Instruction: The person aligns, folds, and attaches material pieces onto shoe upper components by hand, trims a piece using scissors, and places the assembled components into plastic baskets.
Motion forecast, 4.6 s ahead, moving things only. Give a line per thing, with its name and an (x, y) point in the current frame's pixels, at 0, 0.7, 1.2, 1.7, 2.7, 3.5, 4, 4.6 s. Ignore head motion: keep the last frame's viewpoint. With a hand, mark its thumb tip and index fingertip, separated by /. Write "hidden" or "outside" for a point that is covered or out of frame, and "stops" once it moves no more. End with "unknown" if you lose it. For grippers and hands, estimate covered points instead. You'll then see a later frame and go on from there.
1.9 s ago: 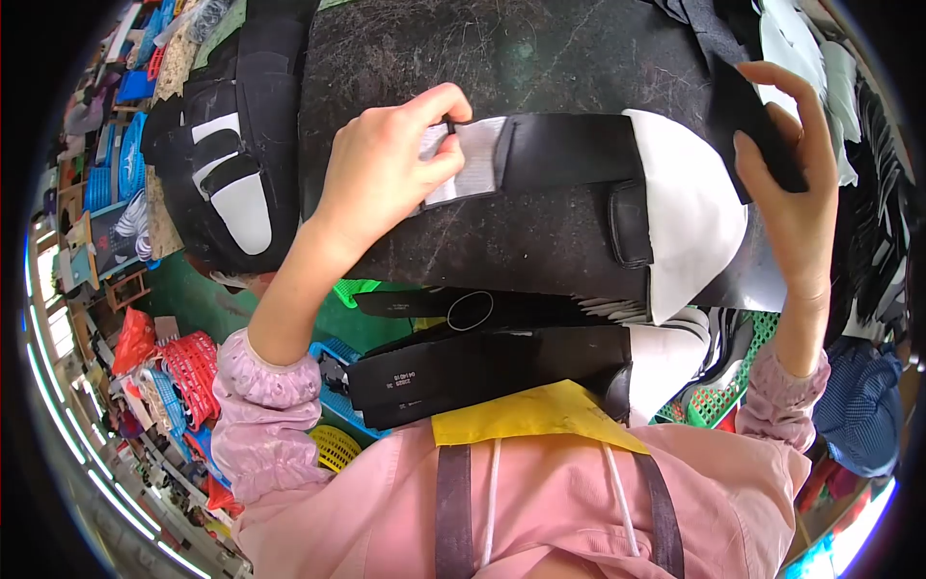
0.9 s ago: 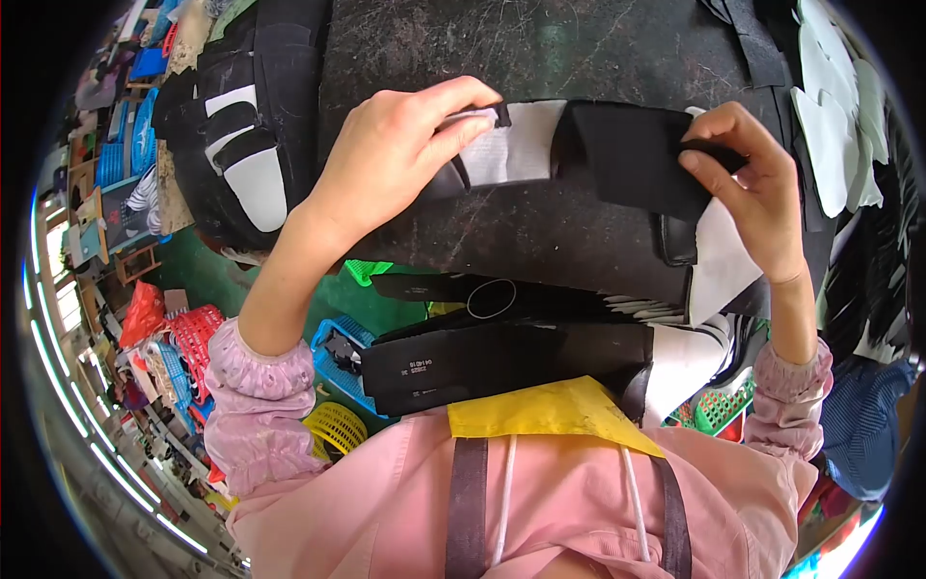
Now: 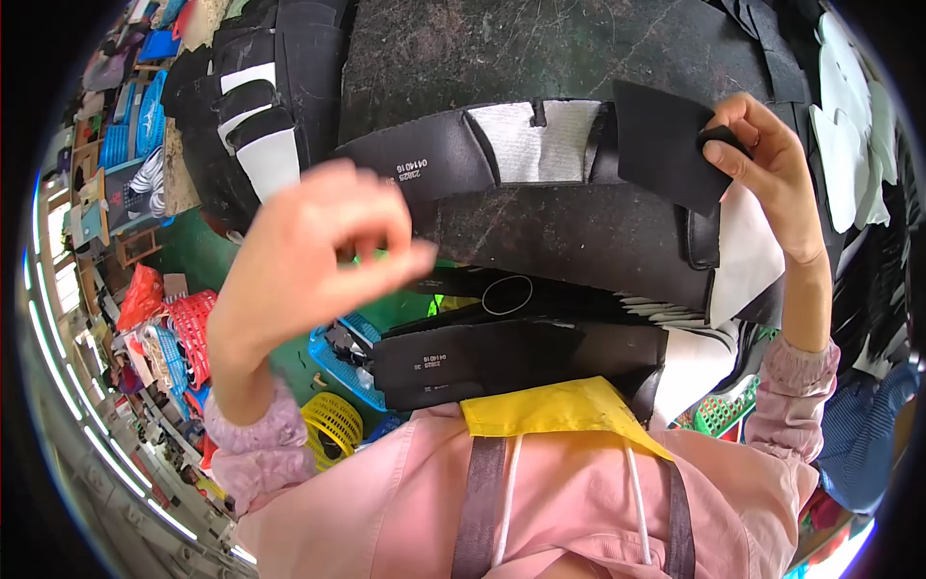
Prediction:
black shoe upper with white toe cap: (590, 145) (584, 149) (567, 108) (597, 167) (579, 147) (603, 172) (584, 147) (588, 137)
black fabric patch: (668, 145) (651, 155) (582, 167) (515, 150) (522, 151) (547, 173) (538, 178) (547, 175)
left hand: (405, 259)/(386, 246) (510, 170)/(502, 97) (462, 124)/(492, 85) (472, 131)/(492, 80) (509, 143)/(507, 99) (529, 170)/(518, 115) (510, 176)/(506, 135) (514, 170)/(504, 130)
right hand: (703, 148)/(706, 137) (683, 156)/(690, 144) (627, 162)/(627, 142) (567, 131)/(571, 104) (548, 128)/(560, 104) (588, 147)/(603, 108) (605, 175)/(612, 160) (606, 163)/(614, 146)

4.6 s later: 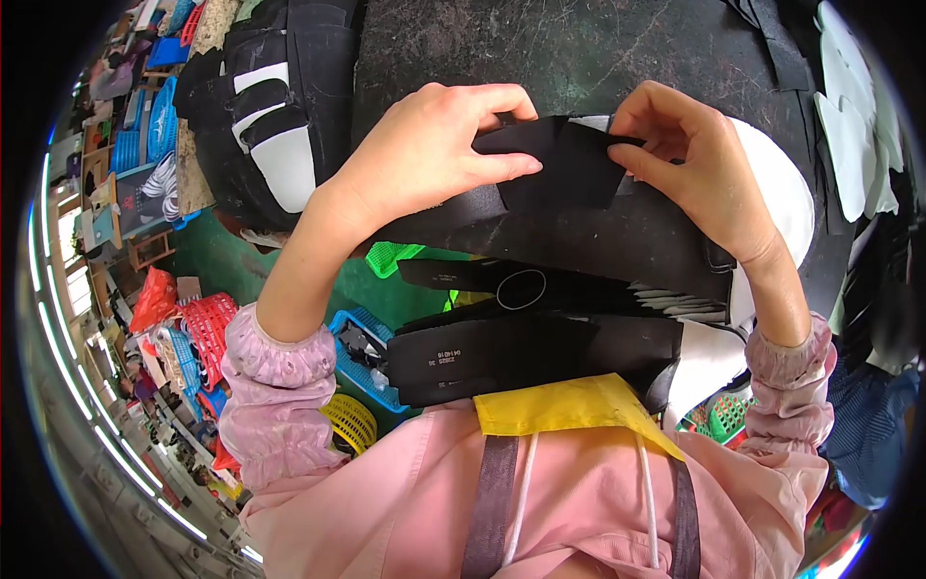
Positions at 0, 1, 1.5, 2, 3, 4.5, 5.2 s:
black shoe upper with white toe cap: (596, 127) (592, 139) (629, 153) (614, 152) hidden hidden hidden
black fabric patch: (557, 165) (560, 184) (576, 163) (562, 163) hidden hidden hidden
rubber-banded bundle of shoe uppers: (553, 336) (553, 336) (553, 336) (553, 336) (535, 366) (748, 498) (686, 520)
left hand: (525, 161)/(514, 122) (536, 160)/(524, 115) (550, 155)/(529, 112) (540, 161)/(527, 114) (488, 305)/(482, 271) (714, 182)/(737, 183) (762, 331)/(785, 349)
right hand: (615, 152)/(622, 135) (609, 165)/(609, 149) (623, 139)/(634, 115) (591, 144)/(597, 115) (550, 368)/(549, 290) (715, 497)/(782, 464) (663, 503)/(666, 501)

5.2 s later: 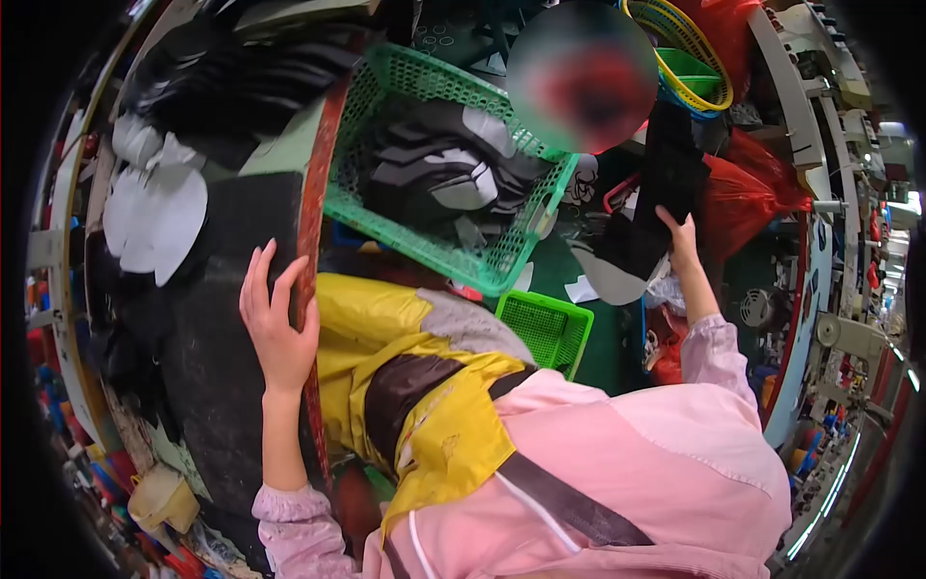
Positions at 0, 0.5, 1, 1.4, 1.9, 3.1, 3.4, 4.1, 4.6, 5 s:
rubber-banded bundle of shoe uppers: (654, 203) (651, 96) (601, 62) (601, 62) (601, 62) (601, 62) hidden hidden hidden hidden
small red plastic basket: hidden (598, 81) (591, 99) (592, 94) (558, 21) (558, 21) hidden hidden hidden hidden
stack of black and white shoe uppers: (239, 80) (239, 80) (239, 80) (239, 80) (239, 80) (91, 437) (231, 527) (241, 493) (196, 478) (197, 499)
bunch of white fabric pieces: (153, 217) (153, 217) (153, 217) (153, 217) (153, 217) (153, 217) (153, 217) (159, 185) (150, 144) (150, 144)
black fabric patch: hidden hidden hidden hidden hidden hidden hidden (176, 285) (176, 285) (145, 309)
left hand: (304, 300)/(304, 265) (308, 299)/(317, 274) (306, 299)/(317, 279) (304, 303)/(311, 285) (168, 125)/(153, 127) unknown
right hand: (660, 208)/(665, 194) (666, 97)/(654, 99) (582, 129)/(598, 129) (609, 94)/(612, 87) (228, 59)/(245, 9) unknown

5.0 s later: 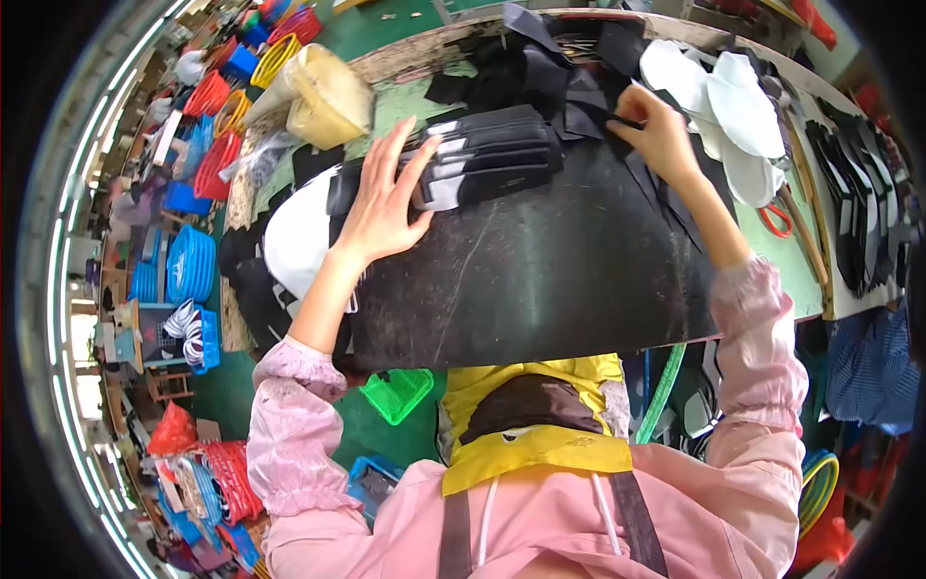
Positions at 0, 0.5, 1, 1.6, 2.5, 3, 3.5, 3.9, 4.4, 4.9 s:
stack of black and white shoe uppers: (391, 188) (376, 213) stops
black fabric patch: (600, 116) (595, 227) (608, 223) stops
black shoe upper with white toe cap: hidden (459, 301) (485, 298) (489, 301) (477, 300) (476, 298) (479, 307) (479, 306) (475, 296) (473, 304)
left hand: (426, 206)/(437, 135) (489, 323)/(530, 271) (525, 282)/(518, 266) (520, 284)/(514, 263) (489, 292)/(496, 259) (487, 293)/(491, 258) (494, 310)/(504, 285) (490, 305)/(503, 290) (480, 272)/(486, 248) (482, 321)/(484, 308)
right hand: (611, 126)/(623, 109) (595, 255)/(594, 221) (570, 290)/(575, 280) (549, 322)/(534, 291) (544, 323)/(514, 294) (522, 300)/(527, 288) (507, 304)/(523, 291) (527, 325)/(525, 297) (518, 317)/(522, 301) (517, 316)/(513, 307)

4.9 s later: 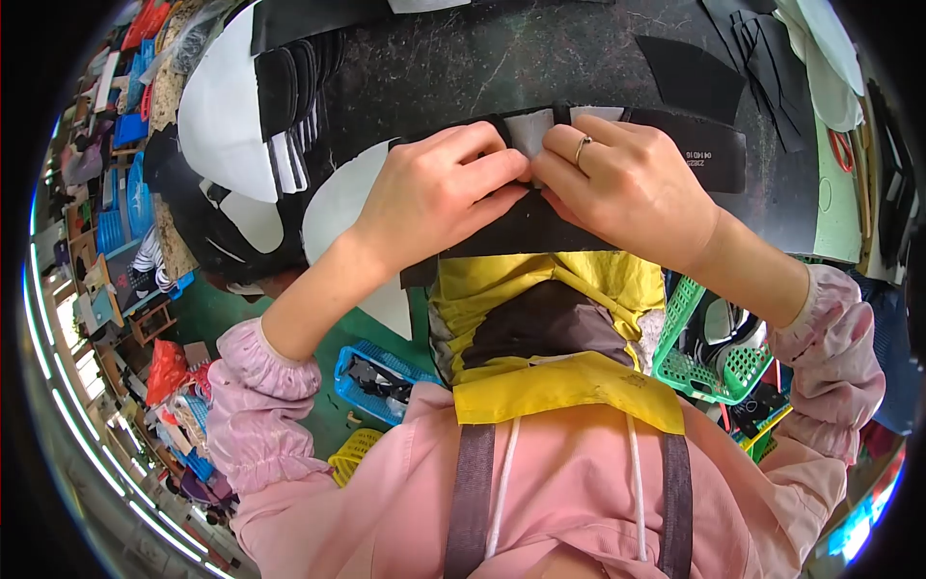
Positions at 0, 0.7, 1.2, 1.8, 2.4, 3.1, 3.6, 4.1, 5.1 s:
black shoe upper with white toe cap: (492, 162) (477, 165) (477, 161) (482, 157) (494, 156) (547, 160) (535, 170) (532, 148) (544, 186)
red-handled scissors: (841, 143) (841, 143) (841, 143) (841, 143) (841, 143) (841, 143) (841, 143) (838, 139) (716, 251)
left hand: (503, 190)/(510, 170) (511, 182)/(504, 174) (518, 160)/(493, 135) (515, 158)/(492, 143) (514, 153)/(494, 139) (540, 136)/(552, 119) (571, 123)/(544, 117) (568, 87)/(533, 89) (598, 108)/(579, 111)
right hand: (564, 185)/(561, 170) (580, 152)/(584, 140) (549, 162)/(556, 142) (561, 152)/(574, 139) (584, 118)/(599, 120) (854, 157)/(853, 139) (847, 150)/(849, 124) (842, 159)/(843, 137) (689, 318)/(702, 273)

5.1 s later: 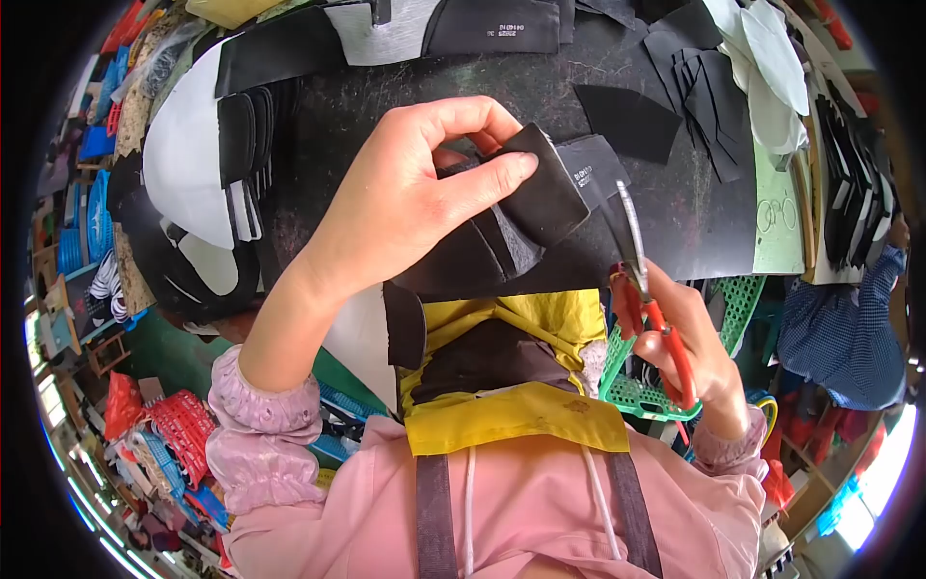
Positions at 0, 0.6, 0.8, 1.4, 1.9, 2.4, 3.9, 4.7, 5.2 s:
black shoe upper with white toe cap: (477, 243) (475, 254) (477, 253) (510, 274) (490, 230) (462, 234) (482, 211) (486, 209) (491, 208)
red-handled scissors: (641, 289) (618, 288) (614, 281) (617, 292) (774, 235) stops
left hand: (528, 170)/(511, 172) (536, 183)/(525, 183) (533, 178)/(519, 180) (569, 223)/(552, 218) (518, 196)/(528, 177) (472, 218)/(458, 183) (499, 209)/(481, 215) (498, 203)/(480, 205) (474, 192)/(483, 188)
right hand: (618, 352)/(633, 307) (596, 348)/(617, 312) (588, 344)/(621, 323) (582, 337)/(611, 329) (781, 232)/(789, 214) (540, 224)/(543, 181) (540, 200)/(547, 174) (541, 243)/(547, 225) (542, 239)/(547, 235)

